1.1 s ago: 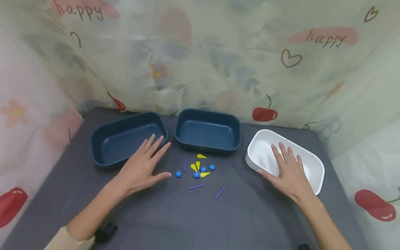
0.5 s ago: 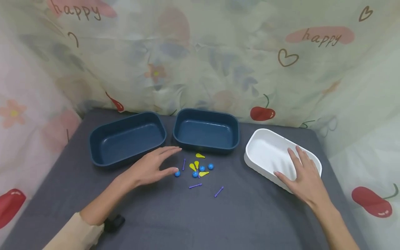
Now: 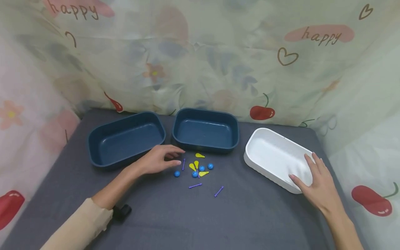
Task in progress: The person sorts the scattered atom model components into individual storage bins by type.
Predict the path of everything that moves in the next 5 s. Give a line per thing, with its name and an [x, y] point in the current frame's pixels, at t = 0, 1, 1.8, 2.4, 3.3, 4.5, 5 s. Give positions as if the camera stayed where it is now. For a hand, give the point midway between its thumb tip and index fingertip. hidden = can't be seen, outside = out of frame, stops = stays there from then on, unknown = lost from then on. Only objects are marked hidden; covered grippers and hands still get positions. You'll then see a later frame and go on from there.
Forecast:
purple connector stick: [184, 165] [186, 165] [187, 160] [190, 160] [214, 150] [258, 146] [267, 144]
left hand: [183, 156] [185, 161] [184, 159] [188, 159] [208, 150] [251, 144] [259, 143]
right hand: [294, 164] [305, 172] stops

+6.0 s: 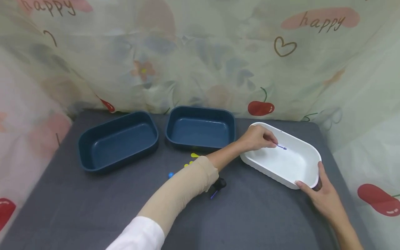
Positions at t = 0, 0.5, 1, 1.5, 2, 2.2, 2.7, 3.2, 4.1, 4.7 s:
purple connector stick: [281, 147] [282, 147] [279, 153] [276, 153] [276, 151] stops
left hand: [273, 145] [273, 144] [271, 150] [268, 150] [266, 145] [274, 143] [282, 139] [274, 142] [247, 151] [220, 155]

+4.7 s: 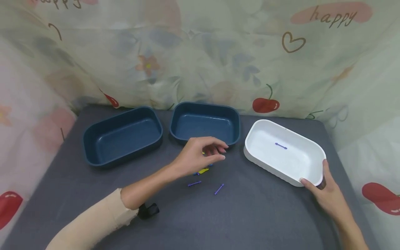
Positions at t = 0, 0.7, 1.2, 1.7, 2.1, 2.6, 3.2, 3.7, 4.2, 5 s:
purple connector stick: [194, 183] [194, 183] [194, 183] [194, 183] [193, 184] [195, 185] [200, 186] [209, 178] [220, 170] [230, 159]
left hand: [225, 153] [202, 170] [194, 177] [190, 183] [192, 184] [192, 184] [196, 184] [205, 178] [216, 169] [228, 154]

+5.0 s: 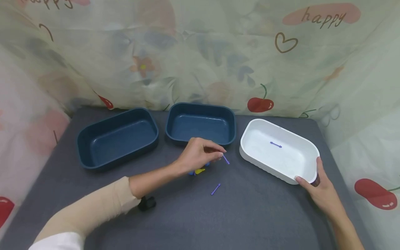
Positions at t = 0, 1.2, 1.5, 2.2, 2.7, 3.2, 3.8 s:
purple connector stick: [226, 158] [256, 144] [260, 142] [272, 138] [278, 141] [282, 143] [278, 143]
left hand: [224, 153] [249, 142] [253, 142] [264, 139] [270, 140] [274, 140] [270, 141]

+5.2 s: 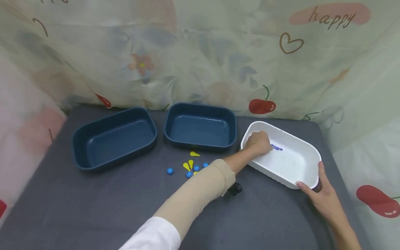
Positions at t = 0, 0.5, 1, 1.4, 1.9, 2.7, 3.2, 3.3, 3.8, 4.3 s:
left hand: [265, 148] [275, 138] [269, 130] [256, 136] [242, 152] [218, 177] [212, 191] stops

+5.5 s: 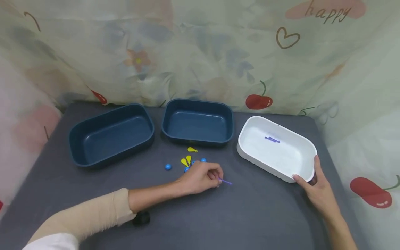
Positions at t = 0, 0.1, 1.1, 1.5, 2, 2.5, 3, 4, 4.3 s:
purple connector stick: [226, 181] [227, 179] [253, 153] [262, 148] [270, 145] [276, 143] [272, 144] [271, 145] [273, 141]
left hand: [220, 178] [223, 177] [248, 152] [256, 146] [264, 140] [269, 140] [266, 140] [261, 140] [265, 136]

